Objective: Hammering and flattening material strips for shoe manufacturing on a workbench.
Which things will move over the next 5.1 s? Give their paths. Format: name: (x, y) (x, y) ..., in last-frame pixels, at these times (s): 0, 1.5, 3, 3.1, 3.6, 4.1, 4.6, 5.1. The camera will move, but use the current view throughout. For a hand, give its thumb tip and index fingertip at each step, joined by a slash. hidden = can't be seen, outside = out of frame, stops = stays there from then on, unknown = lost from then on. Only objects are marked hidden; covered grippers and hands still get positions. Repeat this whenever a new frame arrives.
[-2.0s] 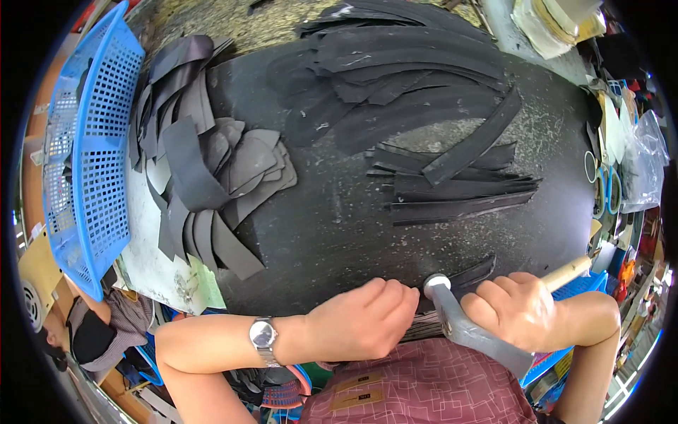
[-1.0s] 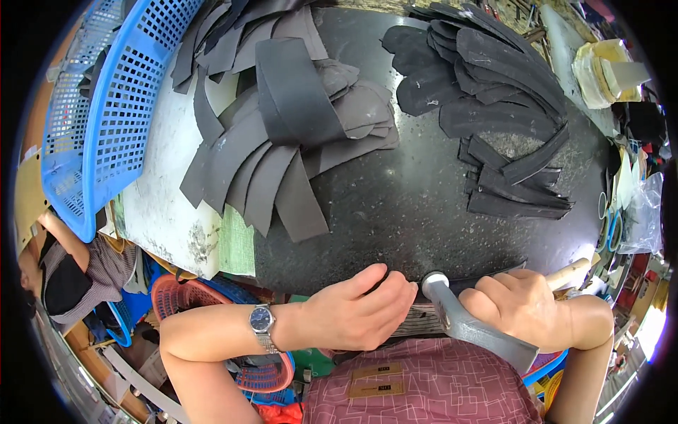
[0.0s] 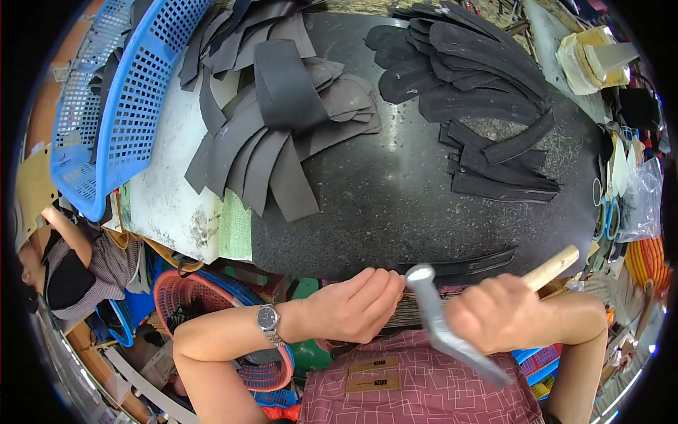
metal hammer with wooden handle: (461, 329) (563, 298) (523, 301) (519, 301) (501, 297) (480, 287) (472, 286) (459, 298)
black material strip: (456, 269) (514, 179) stops
black material strip: (493, 52) (470, 267) (471, 273) (464, 273) (441, 270) (415, 273) stops
left hand: (385, 302)/(395, 279) (458, 257)/(474, 248) (445, 284)/(466, 257) (439, 283)/(459, 256) (409, 283)/(426, 254) (384, 278)/(398, 262) (381, 286)/(389, 266) (386, 283)/(384, 262)
right hand: (462, 310)/(465, 298) (542, 290)/(549, 274) (523, 297)/(528, 282) (519, 295)/(524, 280) (505, 292)/(502, 273) (480, 286)/(473, 262) (472, 285)/(464, 260) (465, 286)/(453, 264)

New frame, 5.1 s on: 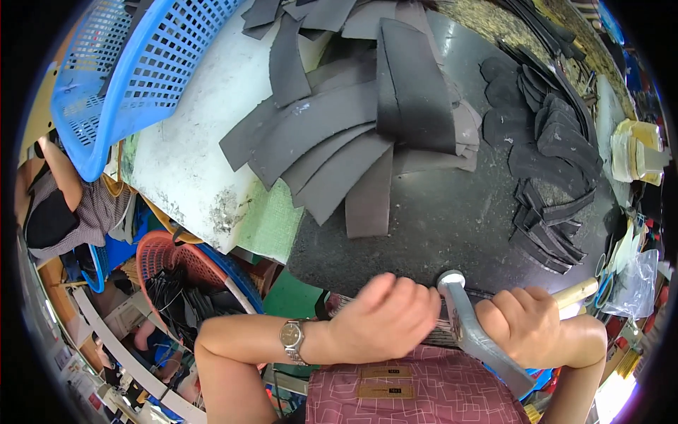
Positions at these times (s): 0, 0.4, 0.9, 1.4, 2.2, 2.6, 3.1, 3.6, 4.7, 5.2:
metal hammer with wooden handle: (483, 339) (481, 336) (482, 336) (490, 327) (482, 334) (481, 330) (523, 309) (519, 367) (529, 347) (519, 348)
black material strip: (443, 303) (444, 304) (441, 304) (445, 303) (442, 305) (467, 300) (459, 298) (439, 259) (434, 271) (432, 262)
left hand: (417, 311)/(421, 291) (417, 315)/(425, 299) (416, 309)/(424, 298) (415, 311)/(428, 300) (412, 316)/(420, 306) (414, 333)/(426, 312) (438, 300)/(450, 283) (504, 308)/(522, 297) (486, 316)/(504, 305) (476, 313)/(497, 298)
right hand: (488, 328)/(488, 309) (490, 326)/(489, 307) (491, 326)/(490, 311) (488, 323)/(488, 304) (486, 326)/(482, 307) (480, 327)/(479, 313) (509, 308)/(517, 291) (509, 365)/(518, 355) (528, 342)/(539, 327) (519, 338)/(531, 330)

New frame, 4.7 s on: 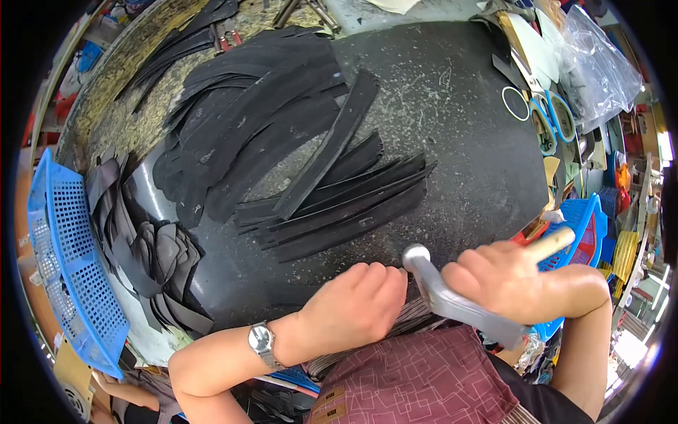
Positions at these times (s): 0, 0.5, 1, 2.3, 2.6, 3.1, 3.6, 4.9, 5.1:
metal hammer with wooden handle: (464, 301) (443, 314) (418, 314) (333, 349) (316, 348) (448, 264) (371, 198) (368, 199) (437, 254)
black material strip: (318, 290) (306, 288) (361, 297) (346, 291) (334, 298) (319, 216) (357, 210) stops
black material strip: (254, 111) (254, 111) (254, 111) (254, 111) (254, 111) (254, 111) (241, 99) (265, 236) (301, 276)
left hand: (379, 303)/(393, 279) (356, 311)/(366, 286) (322, 328)/(327, 303) (288, 342)/(286, 324) (307, 351)/(306, 337) (301, 181)/(292, 172) (220, 76)/(206, 90) (284, 256)/(276, 254) (309, 261)/(304, 261)
right hand: (464, 292)/(457, 273) (440, 300)/(441, 287) (409, 313)/(400, 298) (334, 337)/(318, 330) (312, 337)/(297, 330) (407, 275)/(407, 256) (297, 231)/(307, 213) (304, 229)/(312, 216) (384, 285)/(392, 268)

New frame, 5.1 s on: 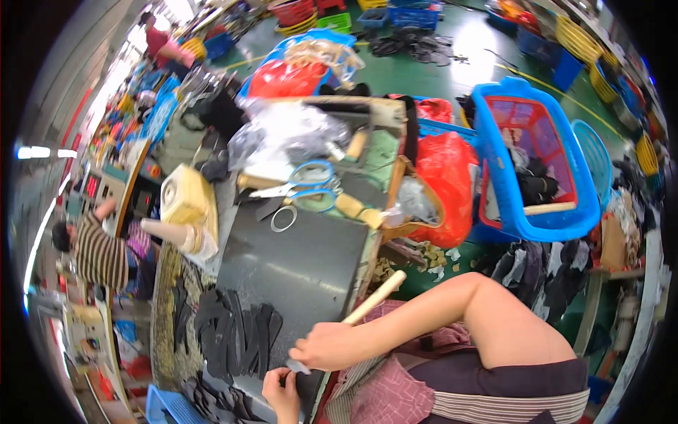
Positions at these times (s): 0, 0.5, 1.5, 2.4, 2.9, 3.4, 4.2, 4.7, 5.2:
metal hammer with wooden handle: (341, 326) (350, 328) (335, 354) (339, 357) (324, 347) (326, 368) (303, 388) (298, 400) (293, 402)
black material strip: (297, 382) (316, 380) (303, 392) (298, 391) (309, 388) (315, 374) (305, 397) (302, 408) (301, 411)
left hand: (292, 373)/(287, 374) (309, 370)/(298, 358) (316, 373)/(311, 373) (319, 376)/(311, 361) (324, 377)/(316, 363) (317, 391)/(305, 375) (309, 410)/(296, 397) (304, 415)/(295, 409) (307, 417)/(294, 414)
right hand: (312, 364)/(308, 354) (343, 360)/(329, 352) (340, 357)/(324, 351) (343, 352)/(327, 347) (330, 347)/(312, 342) (329, 358)/(312, 355) (306, 381)/(292, 381) (299, 393)/(286, 393) (296, 397)/(283, 397)

